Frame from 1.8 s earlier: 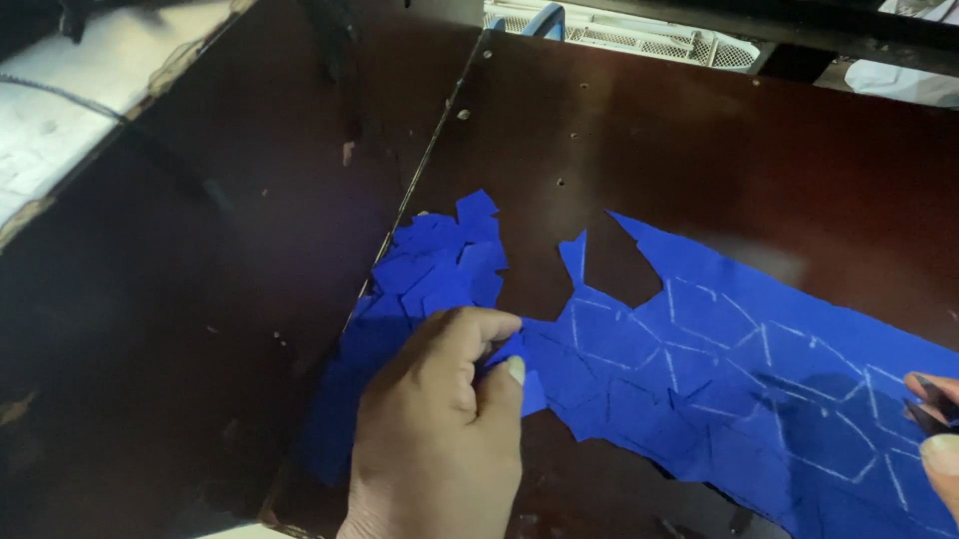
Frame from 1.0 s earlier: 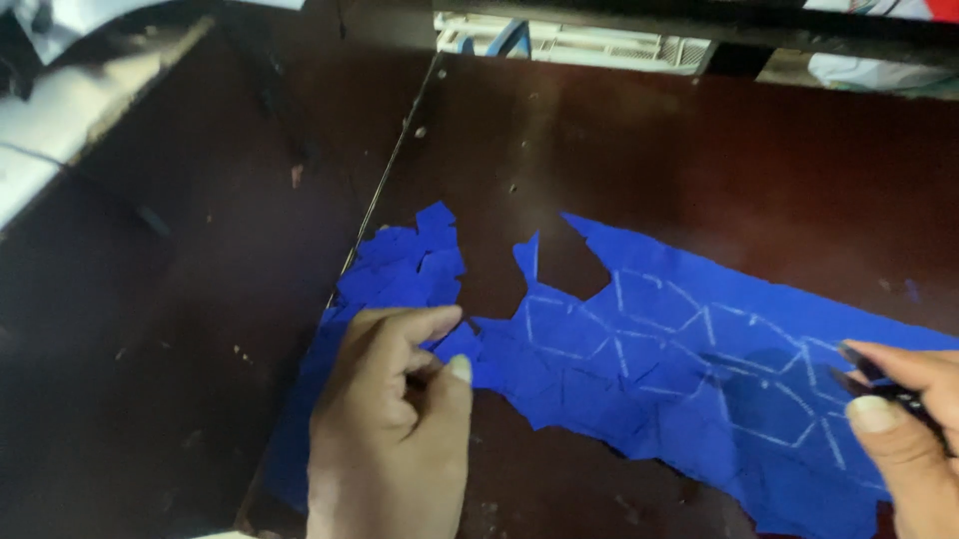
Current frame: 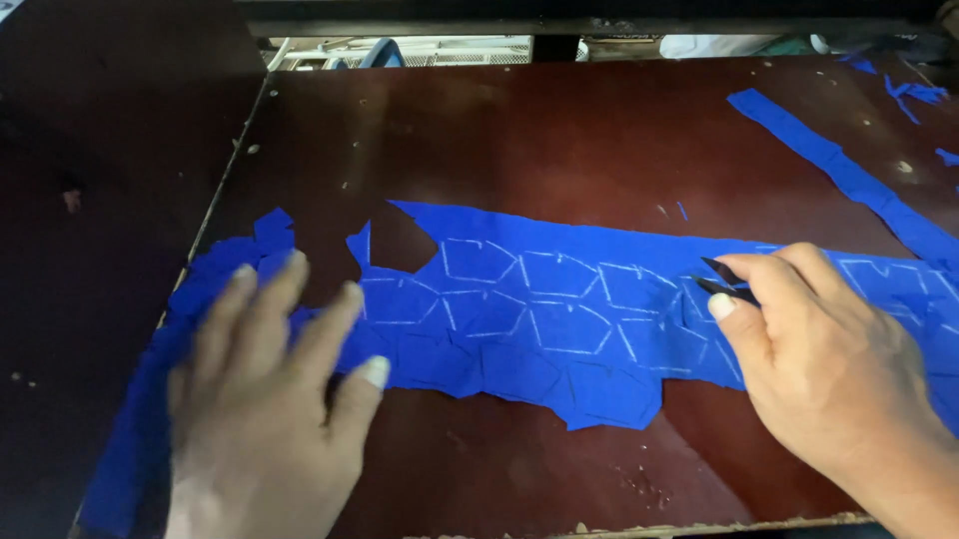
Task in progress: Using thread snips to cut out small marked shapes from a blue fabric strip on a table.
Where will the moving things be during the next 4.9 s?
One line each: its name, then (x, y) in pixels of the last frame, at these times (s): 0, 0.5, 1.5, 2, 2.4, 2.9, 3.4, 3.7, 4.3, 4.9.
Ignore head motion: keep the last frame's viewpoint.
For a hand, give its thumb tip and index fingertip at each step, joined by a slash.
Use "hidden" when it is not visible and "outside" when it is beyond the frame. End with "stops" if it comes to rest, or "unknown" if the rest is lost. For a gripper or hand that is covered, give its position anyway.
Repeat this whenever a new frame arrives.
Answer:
black thread snips: (737, 287) (751, 285) outside outside outside outside outside outside outside outside
narrow blue fabric strip: (866, 189) (866, 189) (950, 222) outside outside outside outside outside outside outside
left hand: (374, 372)/(351, 293) (511, 338)/(499, 274) (954, 341)/(910, 313) outside outside outside outside outside outside outside
right hand: (730, 304)/(729, 267) (745, 301)/(744, 262) outside outside outside outside outside outside outside outside

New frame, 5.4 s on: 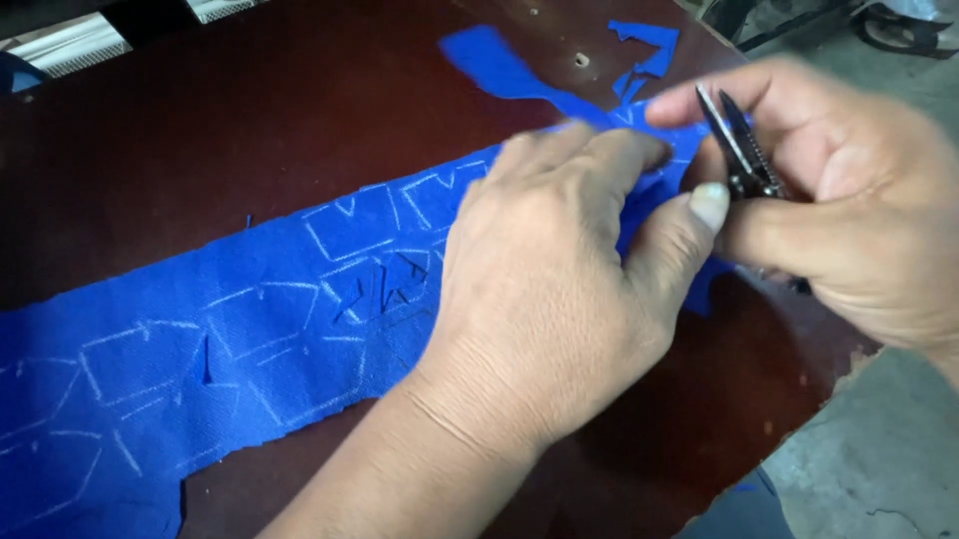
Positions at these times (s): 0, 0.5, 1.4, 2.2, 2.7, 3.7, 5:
black thread snips: (752, 180) (737, 150) (690, 223) (833, 219) (788, 270) (713, 181) (691, 243)
narrow blue fabric strip: (602, 120) (461, 169) (479, 157) (490, 213) (511, 204) (469, 164) (434, 159)
left hand: (701, 204)/(660, 170) (649, 232)/(612, 244) (539, 130)/(545, 158) (697, 143)/(703, 266) (652, 179)/(655, 247) (606, 145)/(581, 182) (580, 130)/(578, 165)
right hand: (686, 227)/(658, 117) (660, 198)/(627, 37) (688, 173)/(624, 172) (733, 94)/(785, 130) (730, 213)/(740, 199) (643, 186)/(660, 157) (692, 174)/(638, 199)

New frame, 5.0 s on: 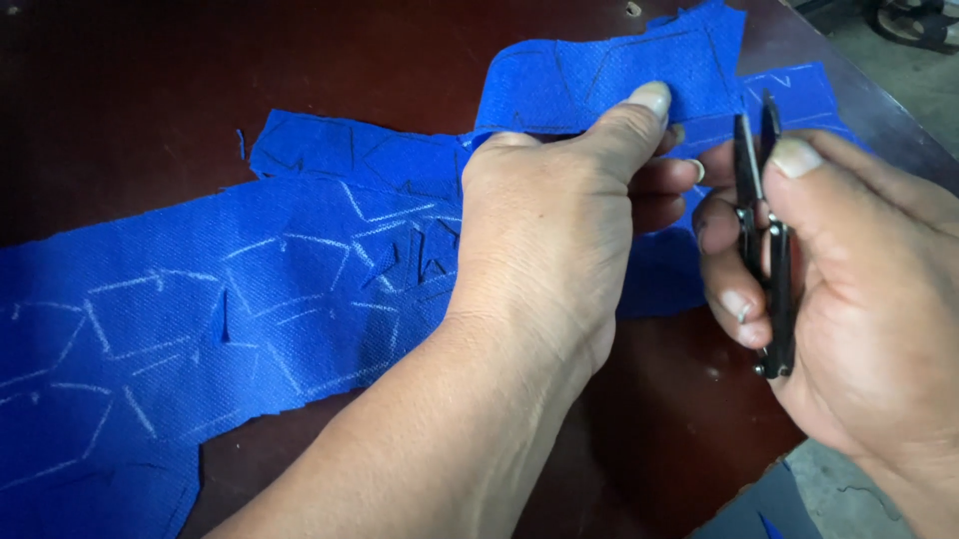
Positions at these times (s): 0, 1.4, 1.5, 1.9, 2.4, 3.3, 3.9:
narrow blue fabric strip: (487, 112) (502, 115) (502, 114) (501, 115) (506, 115) (517, 115) (527, 113)
left hand: (662, 88)/(652, 130) (687, 99)/(714, 154) (687, 100)/(710, 153) (685, 100)/(708, 152) (689, 106)/(709, 162) (704, 115)/(715, 173) (715, 121)/(726, 188)
right hand: (779, 149)/(707, 175) (763, 142)/(707, 178) (766, 142)/(708, 174) (756, 143)/(711, 185) (772, 140)/(708, 176) (768, 140)/(733, 190) (777, 137)/(743, 212)

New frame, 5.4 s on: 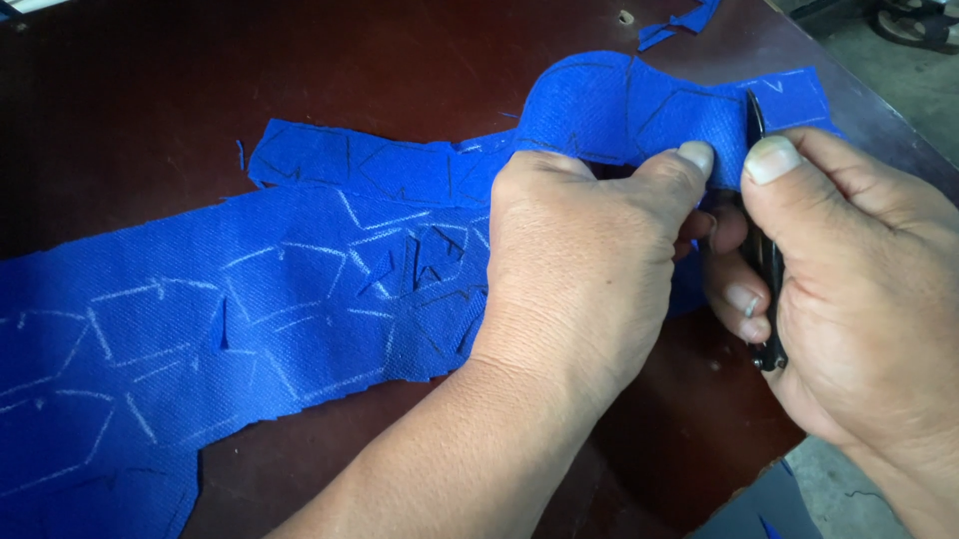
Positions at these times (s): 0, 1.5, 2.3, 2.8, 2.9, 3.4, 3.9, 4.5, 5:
black thread snips: (763, 234) (766, 227) (765, 230) (766, 232) (767, 230) (766, 228) (768, 227) (778, 211) (785, 233)
narrow blue fabric strip: (524, 127) (518, 127) (519, 127) (522, 127) (523, 125) (528, 123) (527, 126) (491, 119) (502, 72)
left hand: (701, 149)/(690, 235) (710, 138)/(701, 204) (702, 144)/(694, 214) (704, 142)/(704, 204) (706, 143)/(709, 203) (709, 150)/(714, 216) (709, 151)/(698, 217) (661, 121)/(673, 166) (669, 127)/(632, 159)
right hand: (756, 153)/(731, 218) (767, 140)/(741, 207) (761, 148)/(759, 220) (765, 145)/(749, 216) (766, 147)/(744, 217) (761, 146)/(739, 203) (765, 135)/(746, 201) (796, 139)/(731, 149) (793, 160)/(746, 225)

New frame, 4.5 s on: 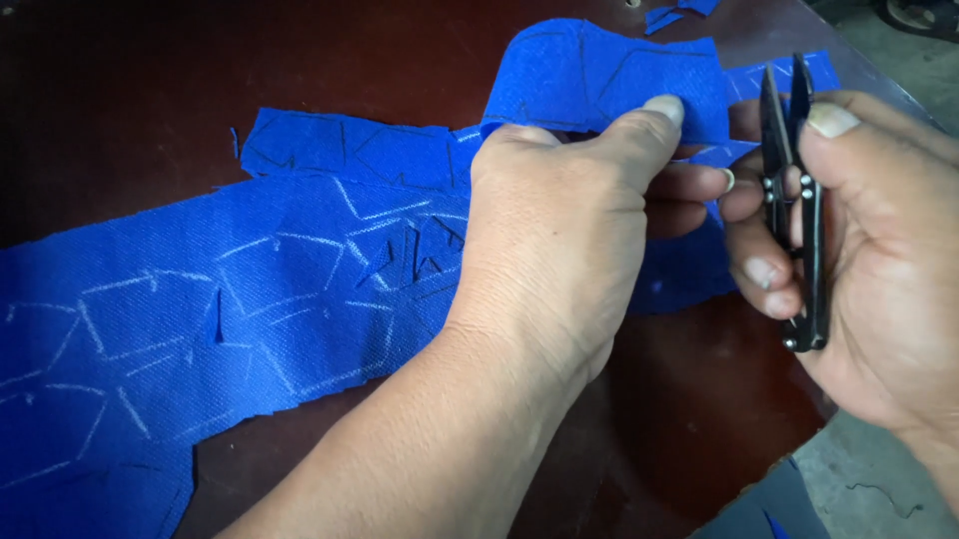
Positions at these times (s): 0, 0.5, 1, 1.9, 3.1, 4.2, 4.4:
black thread snips: (793, 198) (801, 221) (814, 238) (807, 278) (794, 256) stops
narrow blue fabric strip: (493, 102) (505, 51) (545, 15) (577, 35) (579, 53) (584, 47) (588, 47)
left hand: (673, 103)/(685, 150) (680, 109)/(641, 142) (687, 114)/(672, 164) (710, 129)/(666, 185) (696, 172)/(683, 175) (713, 148)/(674, 158) (717, 151)/(671, 161)
right hand: (814, 121)/(743, 133) (811, 143)/(759, 213) (826, 155)/(730, 188) (806, 200)/(728, 231) (788, 176)/(745, 235) (789, 177)/(730, 213) (782, 175)/(727, 216)

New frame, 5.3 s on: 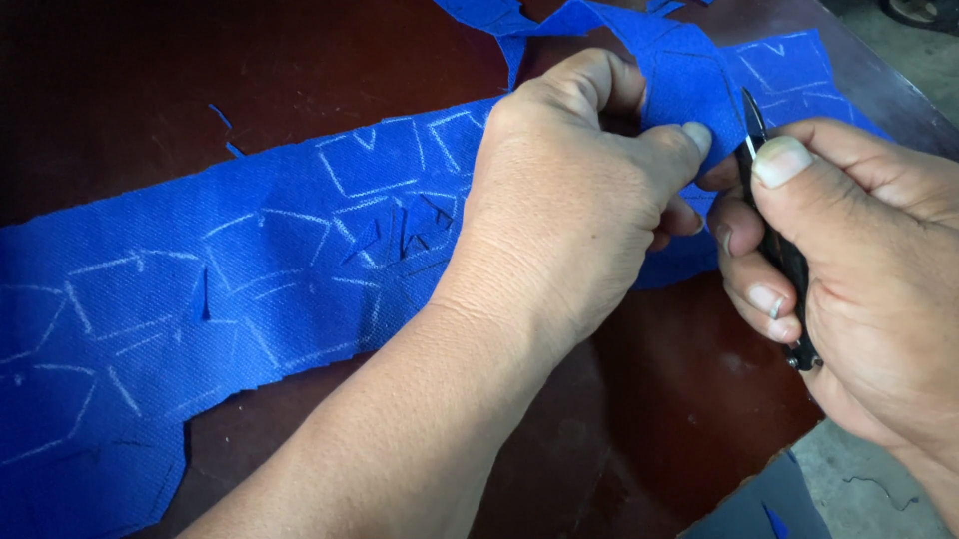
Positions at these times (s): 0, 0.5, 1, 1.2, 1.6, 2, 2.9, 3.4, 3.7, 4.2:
narrow blue fabric strip: (575, 16) (574, 17) (574, 20) (572, 18) (579, 19) (579, 23) (586, 24) (645, 82) (649, 79) (596, 37)
left hand: (699, 133)/(653, 140) (701, 135)/(655, 142) (699, 143)/(657, 154) (703, 79)/(642, 154) (708, 100)/(644, 157) (719, 118)/(637, 146) (734, 132)/(659, 155) (732, 131)/(639, 155) (731, 128)/(657, 156) (710, 74)/(654, 168)
right hand: (762, 151)/(721, 189) (761, 149)/(718, 195) (760, 152)/(721, 195) (757, 156)/(720, 206) (763, 153)/(747, 226) (759, 151)/(743, 227) (750, 150)/(733, 214) (757, 148)/(743, 214) (753, 145)/(737, 209) (758, 150)/(750, 221)

